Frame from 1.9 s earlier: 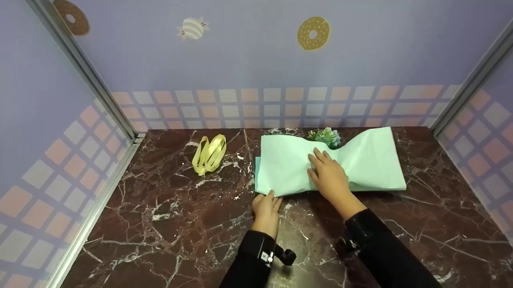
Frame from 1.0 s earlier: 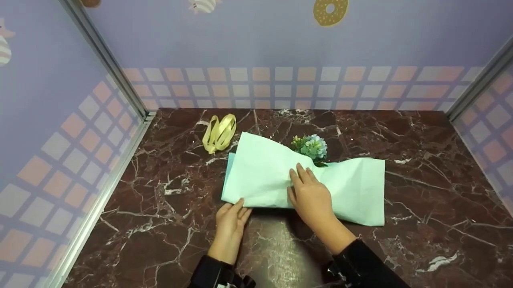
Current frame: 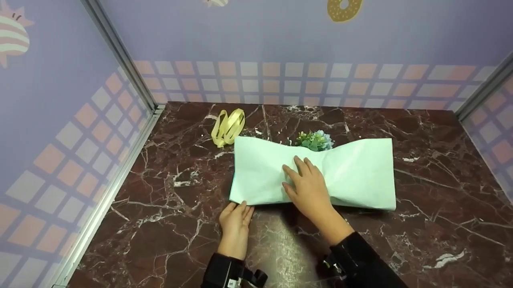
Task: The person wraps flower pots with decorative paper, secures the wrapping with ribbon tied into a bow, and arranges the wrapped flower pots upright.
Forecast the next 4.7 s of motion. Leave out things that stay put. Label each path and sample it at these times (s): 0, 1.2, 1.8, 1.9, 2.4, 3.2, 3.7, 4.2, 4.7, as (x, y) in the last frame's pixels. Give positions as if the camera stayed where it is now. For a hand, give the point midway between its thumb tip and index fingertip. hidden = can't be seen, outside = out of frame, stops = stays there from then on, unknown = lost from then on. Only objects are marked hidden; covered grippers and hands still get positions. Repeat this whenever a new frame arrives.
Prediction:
left hand: (237, 198) (234, 192) (250, 188) (251, 188) (251, 189) (266, 181) (267, 182) (270, 179) (273, 176)

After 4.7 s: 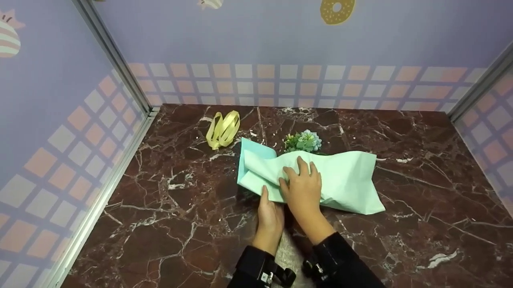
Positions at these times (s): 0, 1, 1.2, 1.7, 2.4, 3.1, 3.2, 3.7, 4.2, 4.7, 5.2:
mint green wrapping paper: (309, 179) (328, 173) (331, 172) (331, 169) (332, 166) (330, 168) (330, 170) (330, 171) (331, 171) (329, 173) (334, 174)
left hand: (267, 177) (298, 177) (301, 173) (314, 174) (329, 178) (328, 183) (328, 183) (315, 164) (326, 155) (326, 166) (326, 169)
right hand: (281, 170) (307, 165) (312, 171) (334, 160) (351, 156) (315, 155) (316, 156) (315, 161) (314, 163) (327, 176) (384, 169)

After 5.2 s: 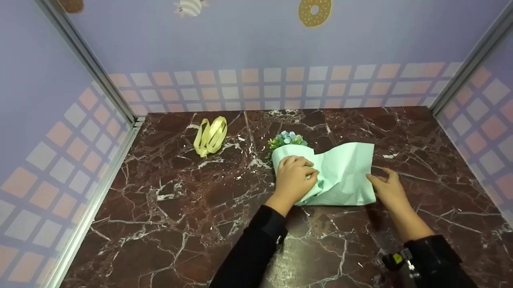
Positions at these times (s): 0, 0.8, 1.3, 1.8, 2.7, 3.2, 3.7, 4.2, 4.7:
right hand: (371, 166) (370, 164) (318, 181) (314, 181) (315, 181) (316, 168) (311, 164) (320, 168) unknown

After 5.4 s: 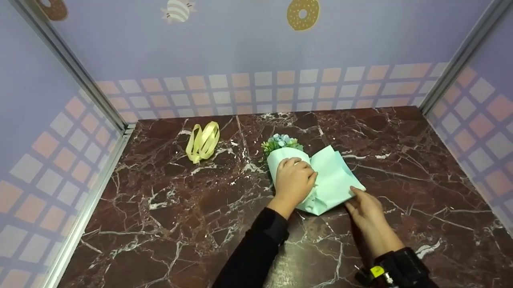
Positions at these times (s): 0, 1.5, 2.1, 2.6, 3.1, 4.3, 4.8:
mint green wrapping paper: (317, 179) (302, 175) (301, 176) (313, 175) (310, 175) stops
left hand: (312, 170) (309, 163) (308, 155) (308, 162) (309, 171) (310, 168) (308, 174)
right hand: (348, 182) (318, 176) (317, 171) unknown

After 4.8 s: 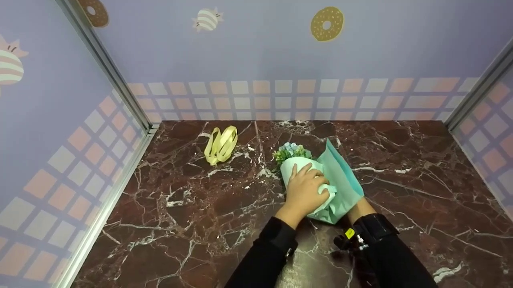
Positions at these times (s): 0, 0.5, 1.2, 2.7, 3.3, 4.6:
mint green wrapping paper: (322, 184) (316, 185) (311, 189) (312, 188) (310, 188) (306, 186)
left hand: (324, 183) (323, 181) (314, 171) (305, 172) (293, 163) (287, 174)

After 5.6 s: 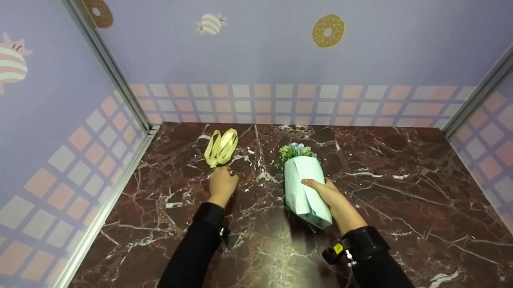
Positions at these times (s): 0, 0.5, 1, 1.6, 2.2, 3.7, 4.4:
yellow ribbon: (220, 148) (221, 146) (222, 146) (234, 157) (244, 187) (241, 181) (250, 189)
left hand: (231, 169) (209, 164) (207, 163) (221, 141) (243, 158) (276, 180) (301, 181)

